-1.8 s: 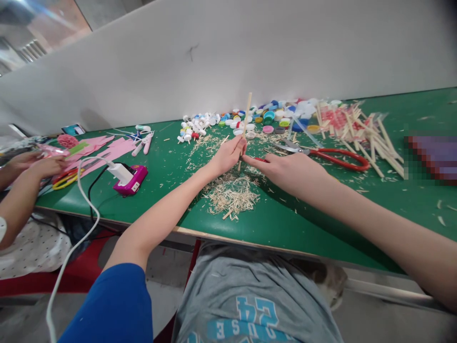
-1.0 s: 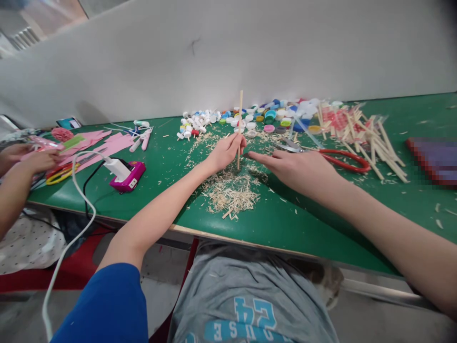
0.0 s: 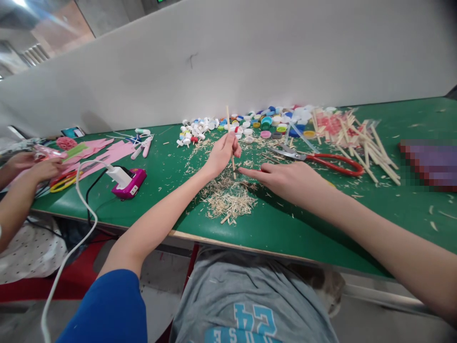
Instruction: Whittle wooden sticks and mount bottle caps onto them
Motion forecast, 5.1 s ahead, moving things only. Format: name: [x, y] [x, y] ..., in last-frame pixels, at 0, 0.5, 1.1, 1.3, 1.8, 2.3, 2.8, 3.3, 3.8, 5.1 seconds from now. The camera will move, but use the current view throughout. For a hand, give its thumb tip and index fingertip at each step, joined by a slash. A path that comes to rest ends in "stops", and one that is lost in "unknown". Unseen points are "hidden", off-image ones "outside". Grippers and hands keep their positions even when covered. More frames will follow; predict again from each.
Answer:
wooden stick: [231, 142] [232, 142] [235, 141] [233, 140] [232, 142] [233, 140] [233, 140] [232, 141] [239, 137] [235, 140]
left hand: [234, 129]/[234, 146] [236, 131]/[238, 147] [240, 130]/[238, 149] [238, 130]/[236, 148] [238, 131]/[240, 148] [239, 132]/[237, 150] [239, 132]/[237, 149] [237, 133]/[237, 149] [245, 136]/[241, 152] [240, 134]/[238, 150]
right hand: [273, 175]/[243, 170] [273, 178]/[241, 171] [268, 180]/[238, 173] [268, 177]/[239, 168] [263, 179]/[237, 173] [261, 177]/[239, 168] [259, 180]/[239, 169] [262, 176]/[237, 167] [263, 178]/[238, 168] [259, 181]/[239, 174]

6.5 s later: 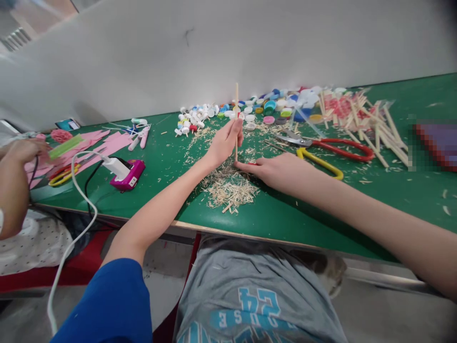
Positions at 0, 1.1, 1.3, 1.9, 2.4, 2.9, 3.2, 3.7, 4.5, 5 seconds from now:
right hand: [265, 168]/[237, 161] [271, 163]/[243, 155] [268, 166]/[240, 160] [258, 167]/[242, 156] [262, 166]/[246, 156] [272, 167]/[243, 158] [268, 168]/[243, 159] [256, 171]/[240, 162] [255, 171]/[241, 162] [259, 168]/[248, 154]

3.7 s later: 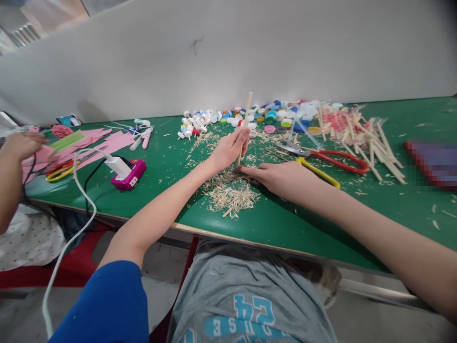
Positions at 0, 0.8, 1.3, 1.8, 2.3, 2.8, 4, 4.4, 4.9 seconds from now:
left hand: [251, 128]/[246, 146] [248, 127]/[245, 146] [243, 126]/[241, 145] [244, 127]/[242, 148] [248, 126]/[244, 148] [245, 126]/[242, 147] [254, 137]/[245, 156] stops
right hand: [258, 177]/[241, 168] [256, 178]/[242, 168] [261, 175]/[250, 161] stops

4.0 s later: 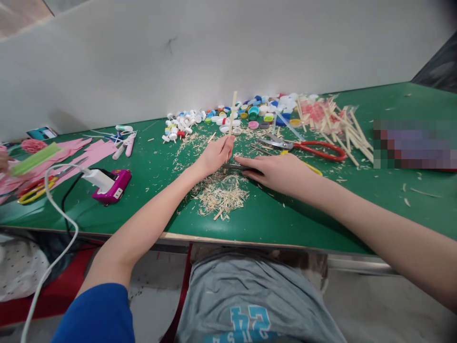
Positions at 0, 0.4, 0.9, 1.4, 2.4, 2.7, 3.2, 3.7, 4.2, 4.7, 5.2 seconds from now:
wooden stick: [231, 131] [230, 131] [230, 130] [229, 130] [224, 134] [224, 134] [229, 133] [227, 132] [221, 126] [232, 146] [242, 150]
utility knife: [244, 169] [244, 169] [244, 169] [241, 171] [239, 166] [239, 165] [240, 167] [241, 173] [267, 147] [268, 141] [279, 131]
left hand: [236, 135]/[230, 154] [235, 134]/[230, 154] [234, 134]/[229, 154] [234, 135]/[228, 154] [230, 134]/[224, 151] [230, 134]/[225, 151] [233, 135]/[227, 152] [232, 135]/[227, 152] [231, 126]/[232, 136] [231, 157]/[251, 139] [250, 142]/[255, 146]
right hand: [245, 172]/[237, 160] [246, 172]/[236, 160] [245, 174]/[235, 161] [243, 174]/[235, 162] [243, 170]/[235, 160] [242, 171]/[235, 160] [243, 172]/[236, 160] [242, 177]/[236, 166] [269, 152]/[262, 146] [273, 147]/[268, 138] [276, 138]/[278, 134]

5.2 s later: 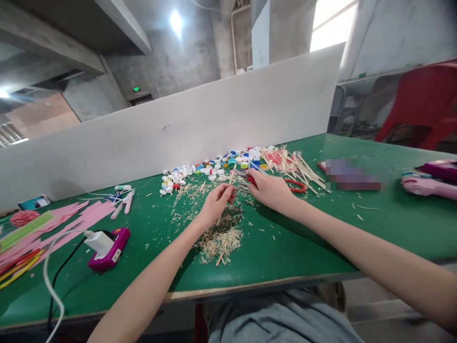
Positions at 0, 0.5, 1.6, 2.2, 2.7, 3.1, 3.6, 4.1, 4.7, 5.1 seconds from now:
wooden stick: [226, 195] [232, 204] [222, 200] [221, 206] [223, 203] [224, 209] [221, 213] stops
utility knife: [250, 178] [245, 182] [232, 181] [233, 182] [233, 176] [231, 180] [230, 184] stops
left hand: [231, 189]/[236, 192] [228, 188]/[221, 173] [235, 182]/[225, 192] [238, 184]/[228, 194] [228, 178]/[226, 195] [229, 186]/[227, 186] [239, 182]/[229, 188] [237, 181]/[229, 190] stops
right hand: [249, 184]/[250, 180] [240, 180]/[243, 180] [229, 182]/[233, 181] [230, 181]/[234, 179] [231, 176]/[238, 178] [228, 181]/[234, 181] [231, 187]/[232, 184] stops

